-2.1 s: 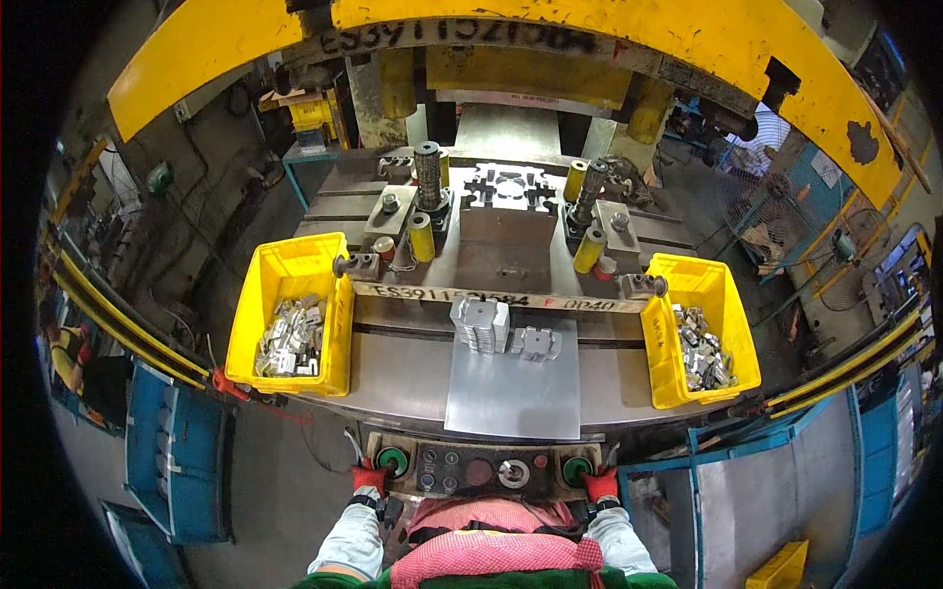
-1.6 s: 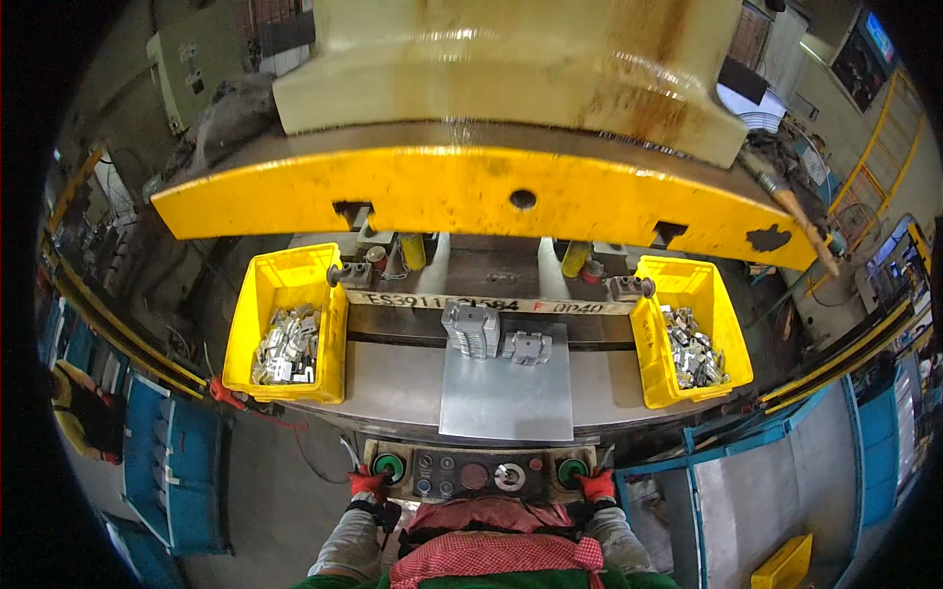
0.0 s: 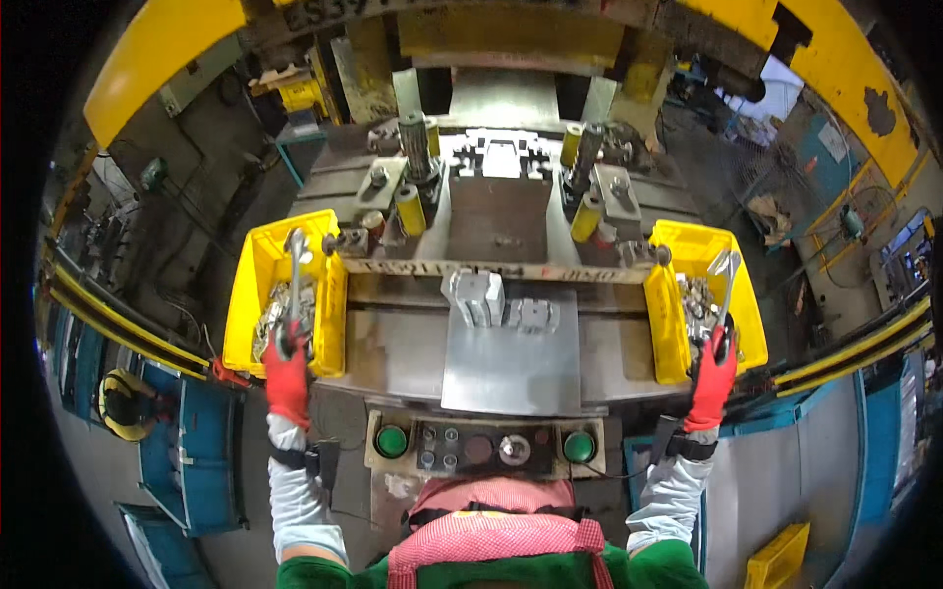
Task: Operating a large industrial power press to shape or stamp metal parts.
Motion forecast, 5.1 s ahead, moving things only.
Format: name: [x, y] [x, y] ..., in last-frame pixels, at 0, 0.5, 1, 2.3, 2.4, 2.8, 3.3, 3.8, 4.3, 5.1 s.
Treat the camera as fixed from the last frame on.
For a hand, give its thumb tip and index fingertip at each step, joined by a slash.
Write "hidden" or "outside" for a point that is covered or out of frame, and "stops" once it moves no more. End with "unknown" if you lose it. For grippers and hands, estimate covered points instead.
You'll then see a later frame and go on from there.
metal pick-up tool with round head: [295, 287] [303, 351] [315, 384] [362, 411] [359, 410] [362, 409] [300, 446] [473, 161] [280, 282] [315, 354]
metal pick-up tool with round head: [726, 302] [554, 340] [518, 175] [613, 428] [614, 427] [614, 429] [697, 440] [520, 161] [729, 287] [554, 223]
notched metal blank: [532, 311] [538, 305] [504, 159] [502, 156] [502, 156] [502, 156] [502, 156] hidden hidden hidden
notched metal blank: hidden hidden hidden [532, 314] [532, 314] [532, 314] [532, 314] [532, 314] [532, 314] [540, 181]
left hand: [301, 338]/[293, 320] [322, 397]/[312, 380] [339, 431]/[325, 416] [397, 437]/[353, 424] [394, 437]/[351, 426] [397, 435]/[352, 423] [320, 458]/[326, 455] [478, 186]/[454, 190] [289, 328]/[279, 317] [332, 399]/[324, 393]
right hand: [706, 337]/[721, 322] [558, 381]/[569, 358] [517, 200]/[525, 189] [586, 449]/[618, 441] [584, 446]/[616, 438] [585, 447]/[617, 441] [675, 446]/[679, 444] [526, 196]/[536, 184] [715, 323]/[727, 309] [556, 272]/[562, 252]

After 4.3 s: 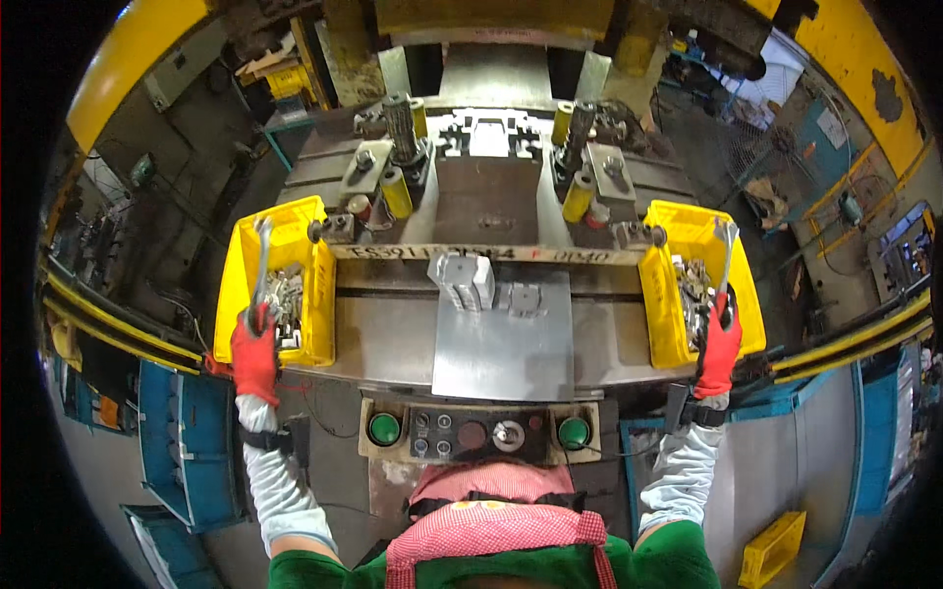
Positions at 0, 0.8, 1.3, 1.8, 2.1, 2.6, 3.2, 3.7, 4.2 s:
metal pick-up tool with round head: [262, 272] [300, 344] [291, 385] [355, 406] [353, 398] [352, 398] [355, 395] [306, 344] [435, 130]
metal pick-up tool with round head: [726, 269] [543, 201] [521, 147] [649, 419] [609, 410] [609, 410] [609, 411] [720, 316] [528, 129]
notched metal blank: [523, 296] [529, 159] [492, 133] [492, 133] [492, 133] [492, 133] [492, 133] [492, 133] hidden
left hand: [273, 319]/[262, 308] [319, 390]/[311, 383] [321, 426]/[306, 420] [371, 423]/[354, 424] [385, 421]/[346, 413] [384, 422]/[344, 412] [385, 417]/[351, 404] [330, 387]/[311, 365] [439, 158]/[429, 151]
right hand: [713, 307]/[724, 292] [546, 253]/[552, 232] [525, 173]/[530, 165] [628, 431]/[649, 427] [582, 430]/[615, 420] [580, 428]/[613, 418] [581, 425]/[611, 419] [684, 350]/[694, 337] [531, 169]/[542, 155]

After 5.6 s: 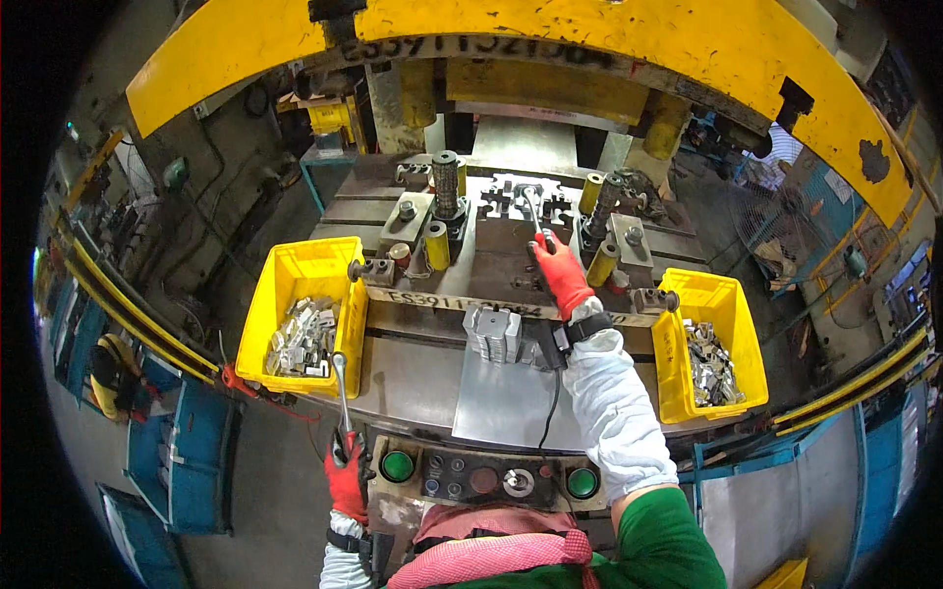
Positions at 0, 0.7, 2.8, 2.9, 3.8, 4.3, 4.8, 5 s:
metal pick-up tool with round head: [343, 403] [327, 442] [362, 432] [362, 432] [506, 194] [310, 364] [293, 378] [308, 384]
metal pick-up tool with round head: [535, 219] [604, 268] [613, 463] [613, 463] [562, 197] [690, 401] [596, 352] [576, 259]
notched metal blank: hidden [545, 355] [545, 355] [545, 355] [545, 355] [545, 355] [591, 311] [568, 220]
left hand: [359, 446]/[350, 437] [348, 461]/[343, 462] [385, 455]/[364, 447] [385, 456]/[367, 448] [502, 223]/[489, 225] [311, 409]/[305, 394] [321, 424]/[305, 406] [319, 432]/[302, 414]
right hand: [535, 243]/[540, 237] [600, 319]/[619, 290] [588, 479]/[616, 474] [590, 479]/[616, 475] [564, 235]/[579, 224] [668, 435]/[685, 418] [591, 393]/[599, 374] [579, 306]/[584, 288]

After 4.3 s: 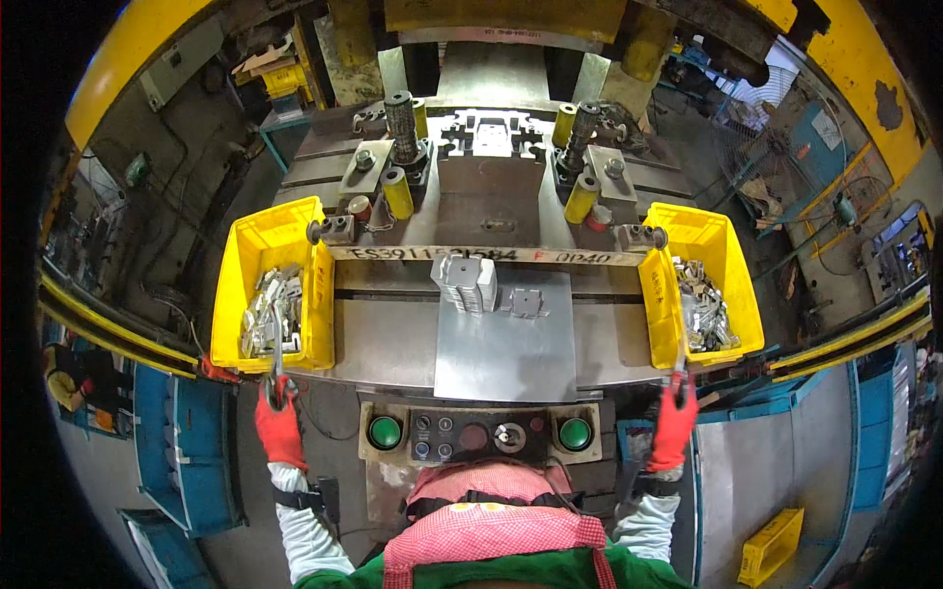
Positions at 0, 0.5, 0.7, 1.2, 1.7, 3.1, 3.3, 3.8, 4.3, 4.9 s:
metal pick-up tool with round head: [278, 342] [264, 359] [280, 362] [269, 409] [355, 417] [346, 405] [359, 411] [432, 175] [311, 190] [285, 332]
metal pick-up tool with round head: [682, 346] [577, 296] [547, 196] [511, 153] [661, 416] [604, 410] [618, 413] [585, 173] [684, 191] [545, 330]
notched metal blank: [525, 300] [569, 250] [537, 154] [501, 135] [496, 134] [496, 134] [496, 134] [496, 134] hidden hidden
left hand: [286, 388]/[278, 374] [298, 402]/[280, 386] [298, 411]/[279, 395] [305, 443]/[300, 436] [384, 431]/[359, 430] [380, 425]/[352, 420] [356, 429]/[359, 434] [424, 234]/[414, 214] [324, 241]/[319, 217] [296, 372]/[290, 362]
right hand: [661, 383]/[678, 364] [574, 342]/[582, 319] [554, 246]/[559, 226] [515, 176]/[514, 173] [635, 429]/[662, 426] [579, 428]/[603, 425] [597, 431]/[609, 433] [586, 234]/[602, 210] [671, 252]/[685, 230] [554, 364]/[563, 344]

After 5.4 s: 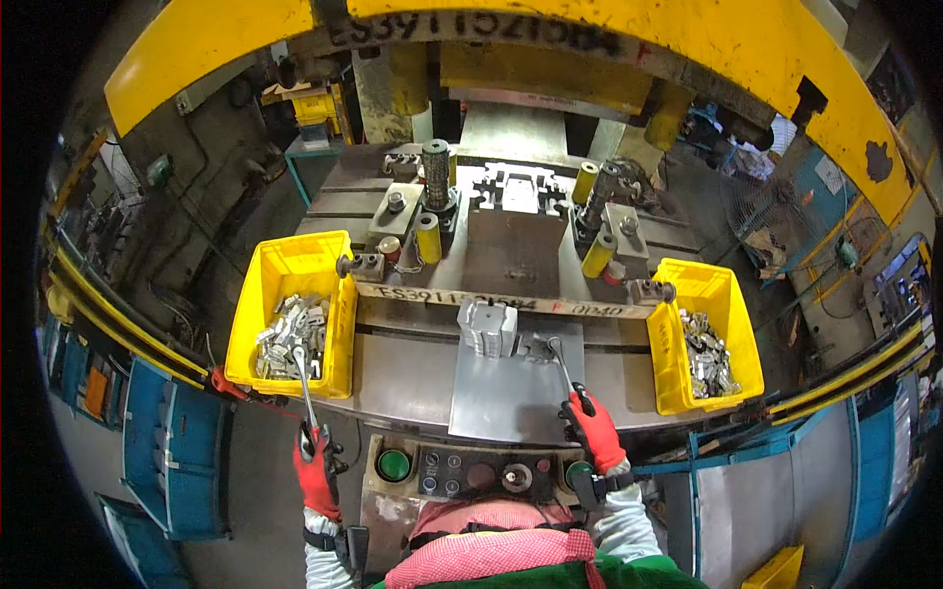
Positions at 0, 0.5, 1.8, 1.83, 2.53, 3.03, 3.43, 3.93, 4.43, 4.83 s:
metal pick-up tool with round head: [306, 395] [310, 393] [413, 316] [414, 313] [329, 322] [287, 438] [342, 451] [366, 434] stops
metal pick-up tool with round head: [566, 374] [580, 208] [502, 383] [511, 377] [561, 277] [536, 207] [683, 294] [616, 459] stops
notched metal blank: hidden hidden [456, 372] [454, 370] [520, 230] [519, 191] stops
left hand: [321, 438]/[311, 426] [338, 439]/[331, 423] [447, 398]/[448, 380] [442, 397]/[444, 379] [355, 371]/[365, 356] [316, 469]/[316, 461] [367, 472]/[363, 474] [399, 458]/[366, 452] [395, 462]/[357, 453] [395, 460]/[355, 453]
right hand: [572, 402]/[577, 387] [588, 264]/[583, 248] [535, 447]/[531, 421] [542, 448]/[537, 422] [576, 326]/[576, 305] [540, 232]/[540, 225] [648, 348]/[680, 327] [586, 476]/[621, 469] [581, 474]/[618, 467] [583, 476]/[611, 471]

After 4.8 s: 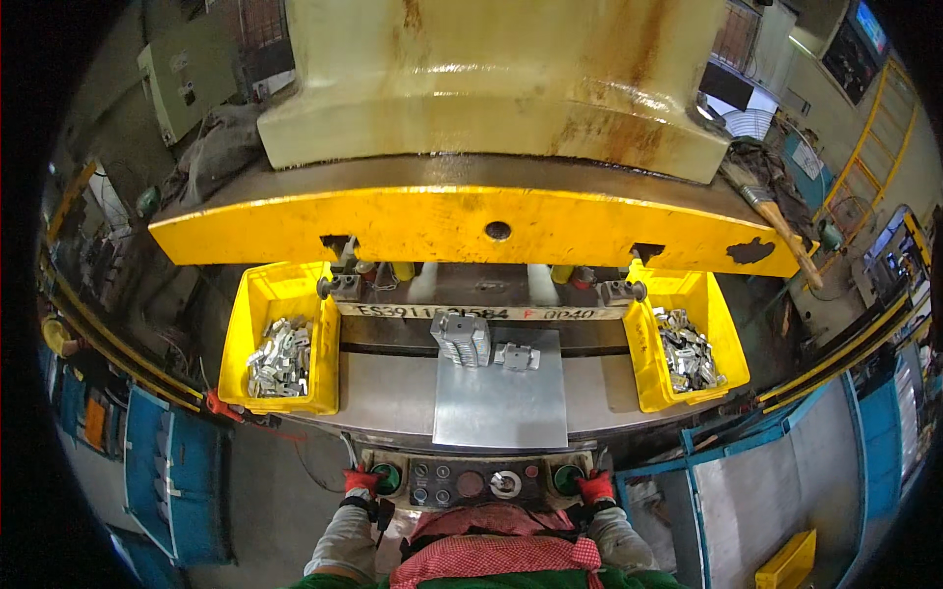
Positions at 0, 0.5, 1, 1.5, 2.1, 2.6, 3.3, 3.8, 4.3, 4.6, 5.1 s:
metal pick-up tool with round head: [351, 451] [310, 494] [448, 221] [339, 247] [289, 370] [300, 398] [333, 470] [351, 463] [346, 462] [347, 461] [265, 447]
metal pick-up tool with round head: [601, 458] [647, 465] [528, 217] [659, 251] [530, 380] [503, 213] [693, 430] [603, 457] [600, 459] [602, 461] [714, 419]
notched metal blank: [516, 356] [516, 356] [516, 356] [516, 356] [513, 354] [490, 188] [481, 202] stops
left hand: [386, 476]/[347, 471] [327, 497]/[337, 499] [447, 257]/[447, 255] [346, 296]/[344, 289] [307, 412]/[308, 408] [320, 440]/[320, 437] [356, 491]/[353, 495] [383, 481]/[361, 483] [381, 481]/[354, 484] [383, 481]/[359, 482] [291, 475]/[291, 468]
right hand: [574, 479]/[603, 473] [641, 475]/[645, 476] [535, 258]/[541, 240] [647, 310]/[664, 287] [534, 415]/[545, 394] [504, 241]/[513, 227] [664, 445]/[689, 443] [576, 482]/[610, 469] [572, 481]/[607, 472] [574, 480]/[607, 471] [682, 435]/[701, 431]

